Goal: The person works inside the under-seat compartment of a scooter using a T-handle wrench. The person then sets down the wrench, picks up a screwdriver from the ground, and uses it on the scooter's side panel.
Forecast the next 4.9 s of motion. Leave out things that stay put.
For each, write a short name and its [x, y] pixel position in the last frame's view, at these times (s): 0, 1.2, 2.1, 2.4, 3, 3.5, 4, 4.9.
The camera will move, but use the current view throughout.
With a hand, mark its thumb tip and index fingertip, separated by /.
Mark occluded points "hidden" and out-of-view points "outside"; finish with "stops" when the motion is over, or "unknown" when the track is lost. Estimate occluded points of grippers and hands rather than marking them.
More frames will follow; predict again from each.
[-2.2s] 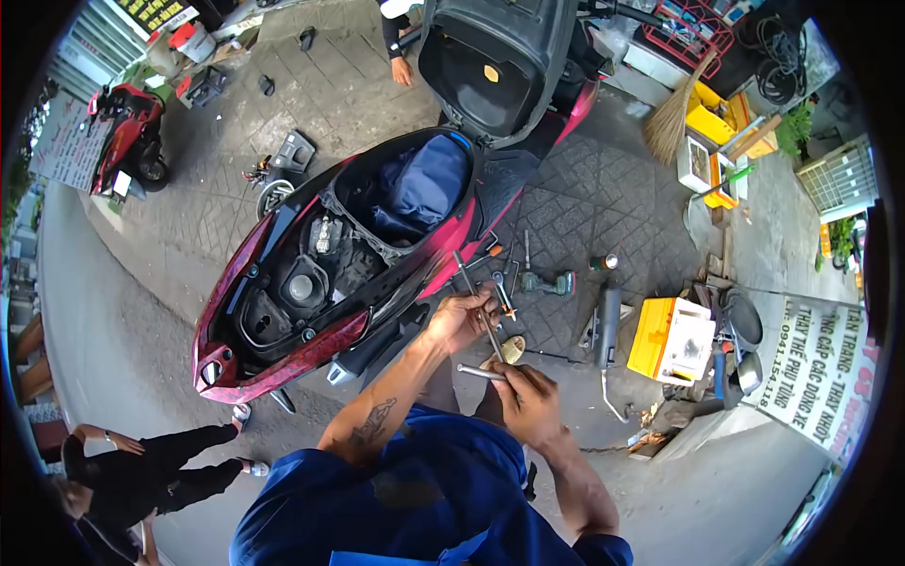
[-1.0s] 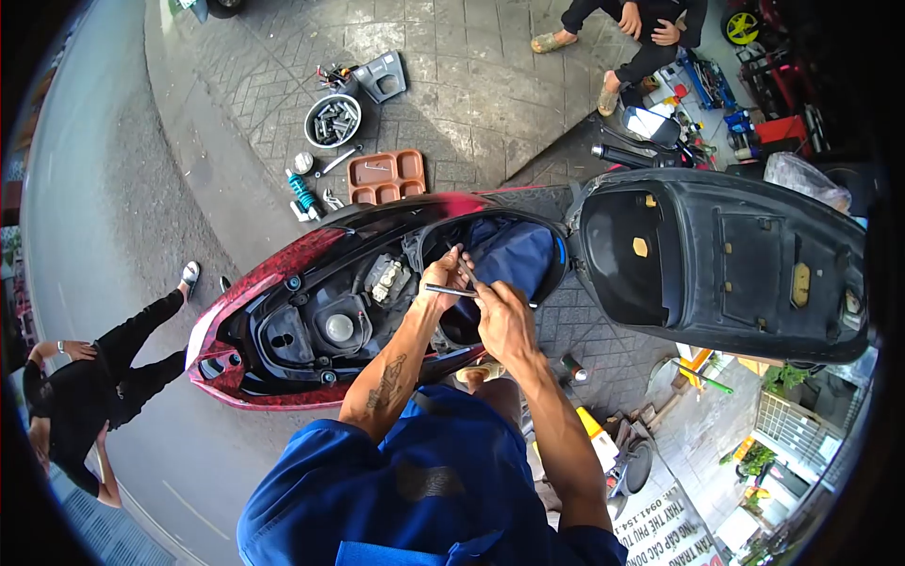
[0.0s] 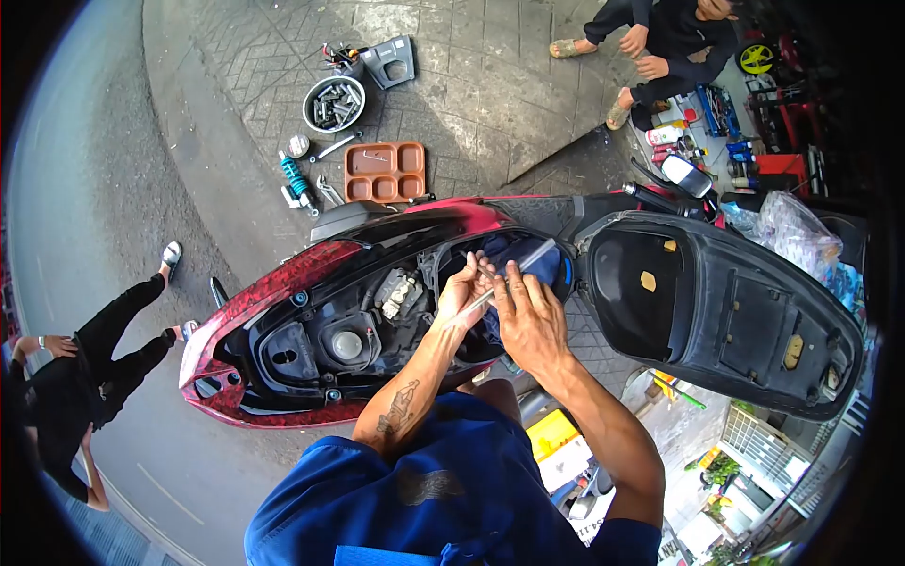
right hand: [506, 302]/[496, 270] [499, 287]/[506, 282] [519, 292]/[527, 290] [508, 302]/[497, 272] [509, 312]/[494, 285] [524, 318]/[522, 294] [507, 316]/[507, 281] [530, 291]/[537, 298]

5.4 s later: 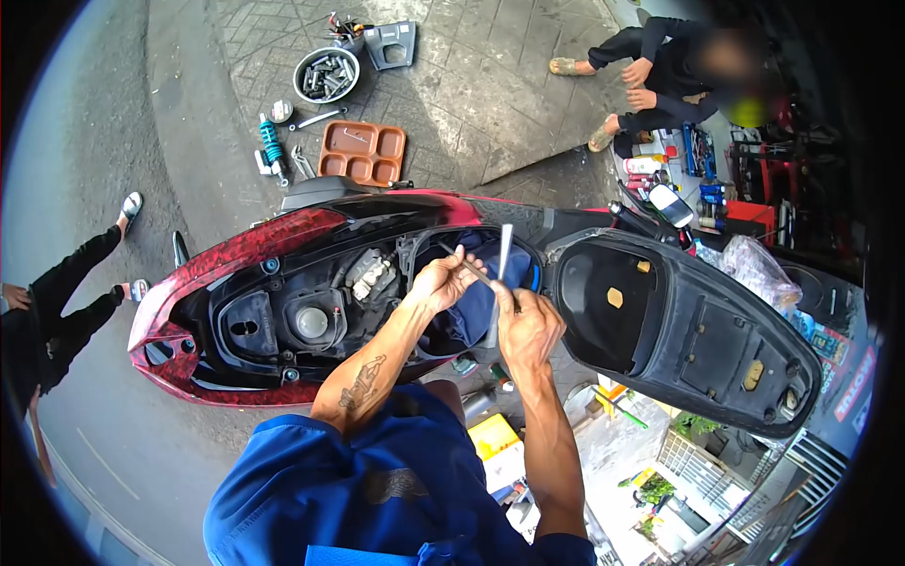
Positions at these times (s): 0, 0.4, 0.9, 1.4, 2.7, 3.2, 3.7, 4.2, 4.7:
metal T-handle wrench: [477, 272] [480, 279] [476, 275] [476, 282] [470, 262] [458, 256] [454, 262] [471, 270] [508, 305]
left hand: [457, 247]/[465, 252] [456, 249]/[465, 255] [453, 249]/[461, 255] [452, 251]/[462, 256] [450, 243]/[460, 249] [451, 248]/[458, 251] [438, 260]/[457, 267] [454, 293]/[460, 312] [434, 290]/[450, 305]
right hand: [507, 301]/[517, 272] [500, 298]/[522, 265] [494, 310]/[510, 269] [504, 310]/[521, 257] [483, 283]/[497, 298] [467, 281]/[465, 251] [453, 257]/[466, 253] [471, 262]/[485, 271] [513, 319]/[524, 322]

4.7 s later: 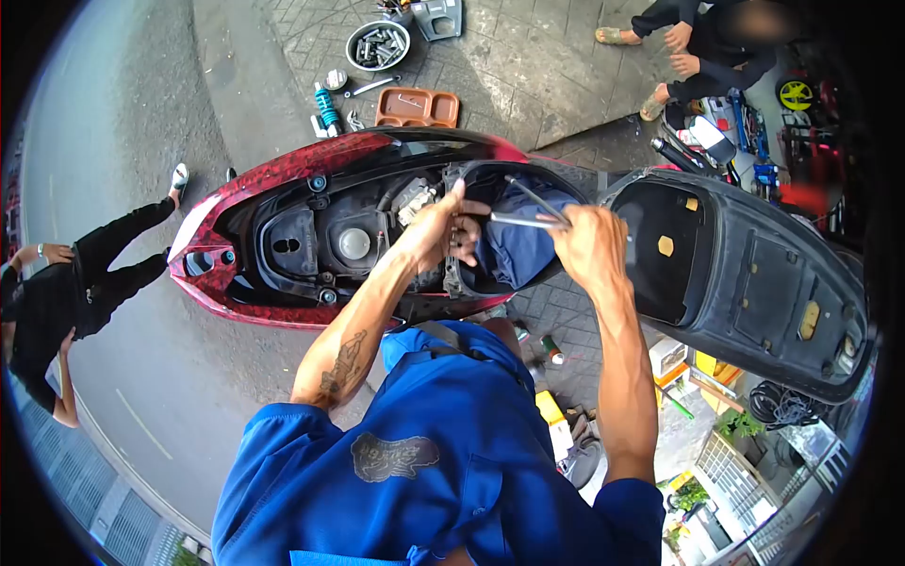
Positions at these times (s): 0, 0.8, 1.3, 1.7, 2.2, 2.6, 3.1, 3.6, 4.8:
metal T-handle wrench: [546, 207] [506, 308] [518, 307] [507, 313] [515, 318] [510, 304] stops
left hand: [472, 191]/[489, 214] [492, 291]/[498, 298] [502, 288]/[510, 296] stops
right hand: [551, 221]/[564, 227] [513, 323]/[522, 317] [532, 318]/[532, 336] [539, 341]/[547, 332] [535, 338]/[558, 314] [517, 340]/[530, 310] [514, 340]/[523, 331] [514, 342]/[518, 339] [526, 340]/[532, 327]

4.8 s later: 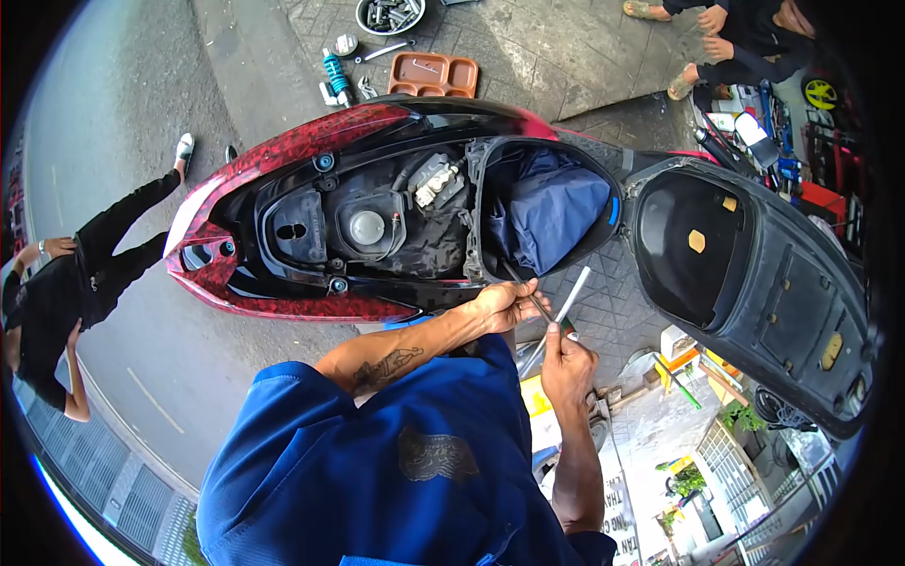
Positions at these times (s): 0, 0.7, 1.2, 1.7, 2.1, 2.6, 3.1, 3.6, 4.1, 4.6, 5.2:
metal T-handle wrench: [539, 304] [534, 307] [537, 302] [527, 327] [539, 325] [530, 307] [540, 311] [580, 320] [602, 315] [651, 305] [621, 234]
folded navy blue raincoat: [552, 212] [552, 212] [552, 212] [552, 212] [552, 212] [552, 212] [552, 212] [552, 212] [551, 211] [511, 217] [499, 224]
left hand: [533, 279]/[539, 290] [532, 283]/[537, 293] [531, 281]/[536, 288] [519, 305]/[525, 314] [527, 339]/[520, 321] [527, 313]/[528, 286] [549, 308]/[565, 301] [623, 260]/[620, 253] [596, 231]/[602, 214] [580, 212]/[584, 203] [565, 218]/[560, 218]
right hand: [553, 341]/[559, 327] [552, 336]/[553, 337] [549, 344]/[558, 322] [521, 338]/[540, 334] [545, 321]/[557, 325] [520, 317]/[521, 307] [536, 308]/[527, 296] [584, 344]/[577, 348] [614, 356]/[605, 353] [666, 349]/[666, 343] [620, 251]/[620, 247]

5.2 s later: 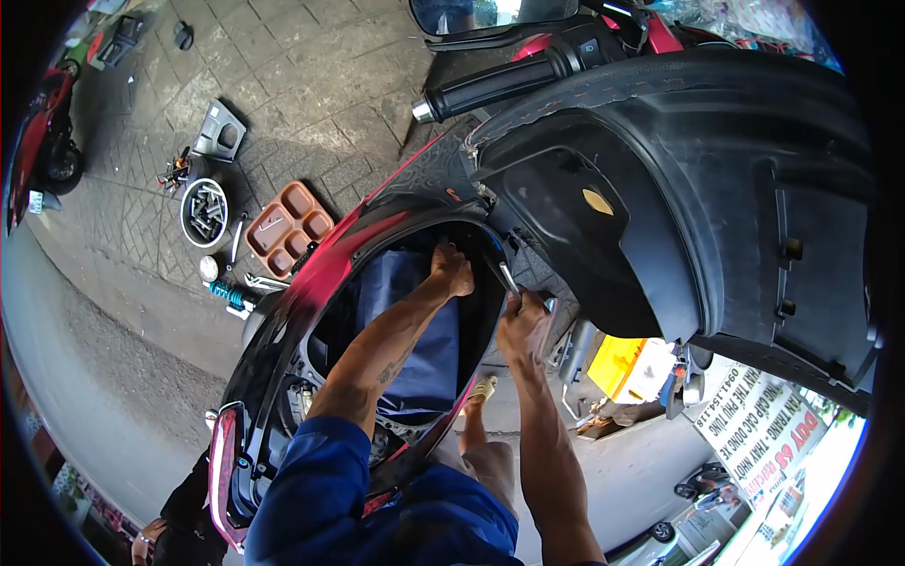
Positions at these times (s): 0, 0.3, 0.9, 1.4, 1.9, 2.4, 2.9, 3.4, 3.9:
metal T-handle wrench: [502, 277] [482, 278] [471, 271] [481, 282] [481, 270] [487, 264] stops
folded navy blue raincoat: [414, 333] [413, 332] [411, 333] [410, 328] [418, 327] [420, 316] stops
left hand: [459, 276]/[455, 279] [467, 276]/[461, 268] [480, 271]/[476, 256] [476, 256]/[472, 248] [475, 251]/[472, 245] [474, 245]/[474, 246] [474, 238]/[477, 248] [479, 239]/[476, 241] [488, 246]/[480, 242]
right hand: [516, 299]/[514, 292] [490, 290]/[494, 282] [467, 279]/[468, 280] [475, 298]/[505, 295] [477, 273]/[469, 297] [471, 284]/[483, 294] [471, 288]/[495, 271] [466, 270]/[478, 276] [460, 276]/[476, 282]

